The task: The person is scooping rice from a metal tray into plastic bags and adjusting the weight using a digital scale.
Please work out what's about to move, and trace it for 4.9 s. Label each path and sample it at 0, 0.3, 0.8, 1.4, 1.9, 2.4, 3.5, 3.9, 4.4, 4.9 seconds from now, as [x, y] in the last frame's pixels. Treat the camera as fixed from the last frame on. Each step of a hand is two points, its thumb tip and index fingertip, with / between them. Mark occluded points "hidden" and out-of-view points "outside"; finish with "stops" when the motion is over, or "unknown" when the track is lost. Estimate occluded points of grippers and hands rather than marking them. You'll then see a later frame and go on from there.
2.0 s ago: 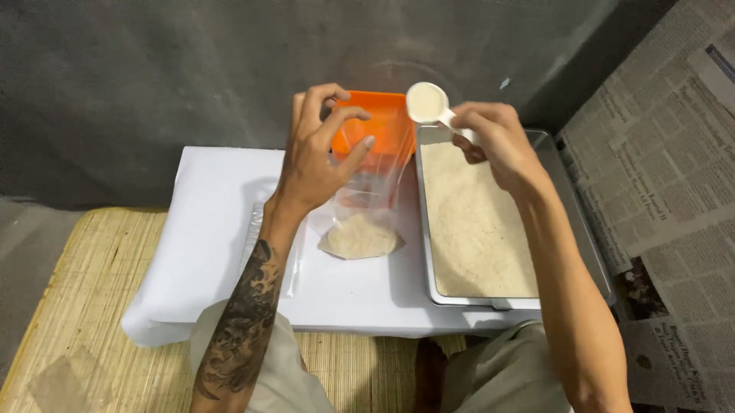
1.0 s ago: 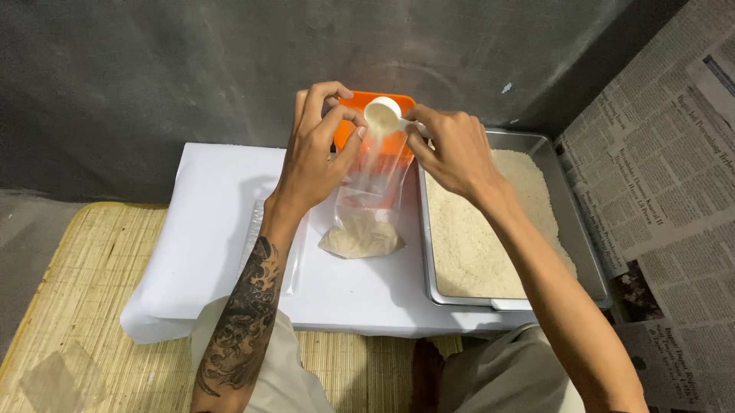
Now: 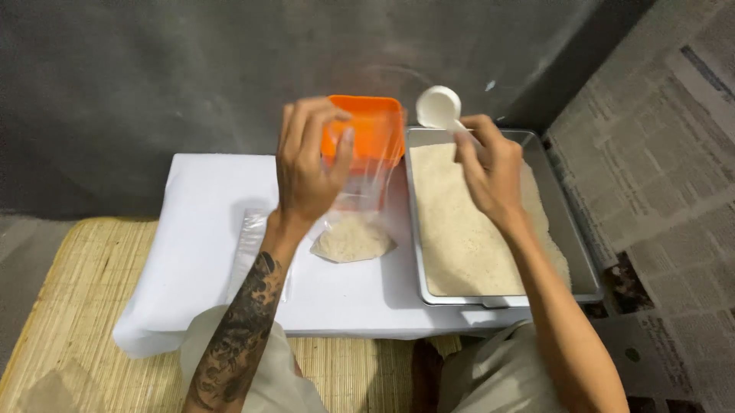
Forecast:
white plastic measuring scoop: [441, 110] [497, 161] [505, 206] [515, 205] [508, 198] [501, 194] [366, 108] [359, 118] [358, 120] [468, 149]
clear plastic bag with rice: [357, 204] [357, 204] [357, 204] [357, 204] [357, 204] [357, 204] [340, 204] [340, 205] [342, 206] [377, 216]
left hand: [350, 130]/[351, 122] [463, 192]/[466, 183] [441, 192]/[443, 189] [441, 192]/[442, 189] [440, 195]/[442, 191] [445, 200]/[448, 193] [337, 137]/[338, 138] [334, 133]/[334, 136] [334, 132]/[334, 136] [372, 169]/[376, 163]
right hand: [458, 133]/[449, 126] [510, 178]/[512, 170] [511, 218]/[510, 215] [526, 213]/[527, 213] [522, 205]/[521, 209] [516, 203]/[515, 209] [391, 120]/[382, 125] [391, 134]/[381, 128] [387, 139]/[381, 132] [479, 168]/[474, 166]

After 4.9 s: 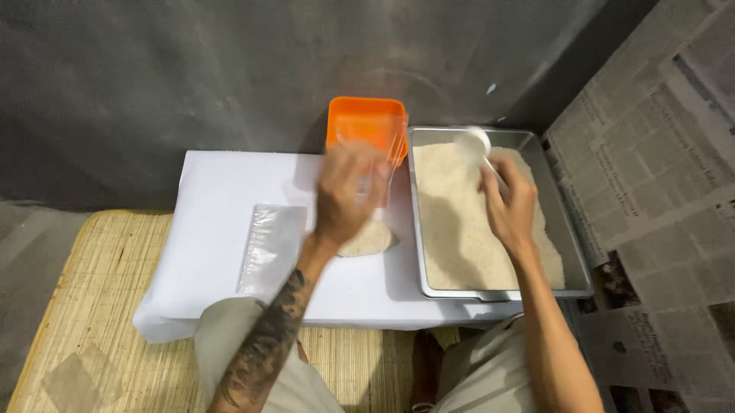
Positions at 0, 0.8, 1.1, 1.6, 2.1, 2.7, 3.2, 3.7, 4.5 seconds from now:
white plastic measuring scoop: [474, 147] [503, 200] [523, 206] [511, 208] [499, 204] [476, 154] [379, 129] [373, 139] [496, 146]
clear plastic bag with rice: [372, 218] [372, 218] [372, 218] [372, 218] [372, 218] [372, 218] [366, 208] [364, 208] [361, 203]
left hand: [383, 165]/[387, 159] [445, 211]/[449, 208] [443, 211]/[446, 210] [441, 211]/[444, 210] [439, 210]/[443, 208] [424, 166]/[428, 158] [363, 159]/[357, 160] [360, 159]/[352, 162] [429, 195]/[429, 193]
right hand: [485, 165]/[480, 163] [511, 214]/[508, 208] [529, 223]/[526, 221] [514, 227]/[512, 223] [516, 215]/[512, 213] [498, 170]/[488, 174] [409, 139]/[396, 138] [404, 154]/[395, 146] [513, 169]/[504, 159]

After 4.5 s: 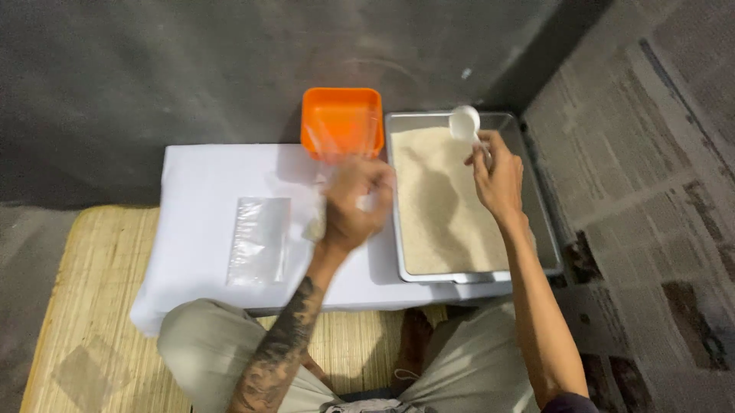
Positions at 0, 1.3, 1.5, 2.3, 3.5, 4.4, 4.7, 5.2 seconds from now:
white plastic measuring scoop: [465, 125] [473, 186] [478, 184] [439, 148] [334, 120] [508, 167] [480, 184] [497, 187]
clear plastic bag with rice: [327, 181] [327, 181] [327, 181] [327, 181] [328, 193] [343, 186] stops
left hand: [393, 179]/[393, 178] [422, 189]/[424, 186] [423, 189]/[424, 185] [399, 170]/[405, 156] [320, 141]/[318, 140] [431, 174]/[431, 167] [423, 180]/[425, 175] [421, 180]/[423, 176]
right hand: [482, 147]/[473, 137] [488, 198]/[481, 196] [494, 196]/[488, 194] [456, 162]/[449, 164] [363, 138]/[358, 131] [516, 176]/[513, 179] [492, 194]/[488, 190] [498, 193]/[500, 188]

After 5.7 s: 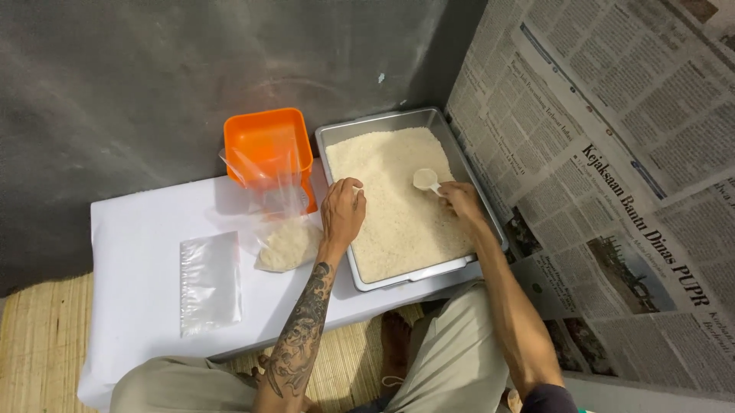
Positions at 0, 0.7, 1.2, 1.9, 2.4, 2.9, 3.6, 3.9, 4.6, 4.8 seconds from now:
white plastic measuring scoop: [427, 180] [409, 165] [294, 128] [250, 147] [247, 152] [419, 148] [422, 184] [428, 189] [418, 174] [414, 171]
left hand: [360, 192]/[361, 187] [367, 188]/[364, 176] [242, 173]/[237, 160] [223, 181]/[229, 173] [228, 180]/[232, 172] [356, 187]/[357, 182] [359, 194]/[363, 190] [359, 194]/[363, 191] [359, 194]/[362, 190] [364, 195]/[365, 186]
right hand: [442, 190]/[436, 189] [424, 177]/[418, 177] [321, 137]/[311, 140] [285, 163]/[274, 153] [285, 164]/[275, 161] [429, 167]/[429, 166] [430, 192]/[427, 190] [432, 195]/[432, 196] [433, 184]/[427, 184] [430, 182]/[423, 182]

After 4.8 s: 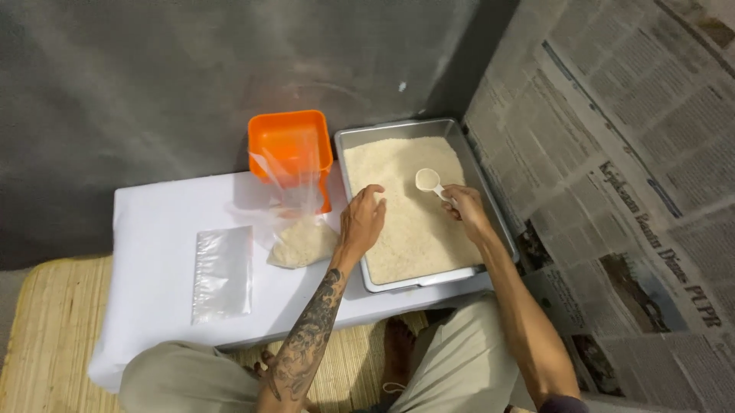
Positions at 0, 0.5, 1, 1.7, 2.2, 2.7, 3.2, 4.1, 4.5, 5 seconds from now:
white plastic measuring scoop: [430, 181] [338, 135] [284, 147] [278, 152] [430, 161] [451, 188] [444, 198] [430, 190] [373, 151] [286, 141]
clear plastic bag with rice: [299, 210] [291, 224] [286, 226] [285, 226] [295, 216] [295, 216] [295, 216] [295, 216] [295, 216] [282, 226]
left hand: [380, 201]/[382, 192] [282, 169]/[274, 159] [265, 176]/[262, 176] [263, 174]/[260, 175] [365, 201]/[359, 192] [375, 205]/[375, 205] [374, 206]/[375, 209] [375, 206]/[376, 208] [301, 171]/[300, 161] [262, 180]/[266, 174]
right hand: [445, 192]/[437, 192] [366, 148]/[355, 146] [315, 159]/[307, 147] [313, 166]/[303, 161] [441, 176]/[442, 173] [462, 198]/[459, 201] [448, 207]/[446, 210] [445, 200]/[439, 202] [395, 162]/[386, 165] [316, 147]/[305, 150]

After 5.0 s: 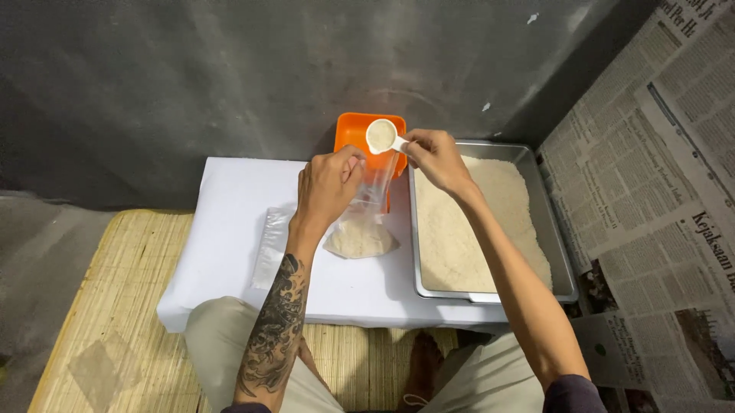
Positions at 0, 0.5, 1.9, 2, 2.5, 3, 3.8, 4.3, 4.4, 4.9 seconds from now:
white plastic measuring scoop: [384, 137] [373, 146] [504, 212] [513, 218] [501, 225] [500, 210] [445, 150] [382, 137] [380, 138] [376, 142]
clear plastic bag with rice: [364, 211] [362, 212] [383, 203] [383, 203] [383, 203] [383, 203] [383, 203] [365, 211] stops
left hand: [358, 166]/[362, 161] [356, 166]/[361, 161] [443, 212]/[444, 212] [443, 212]/[443, 212] [444, 213]/[444, 214] [443, 214]/[442, 214] [398, 159]/[393, 143] [361, 161]/[357, 156] stops
right hand: [409, 146]/[397, 148] [399, 160]/[391, 155] [520, 223]/[516, 222] [520, 234]/[519, 233] [506, 232]/[502, 234] [512, 223]/[506, 223] [464, 165]/[457, 171] [409, 148]/[399, 144] [406, 152]/[399, 147] [401, 158]/[395, 150]

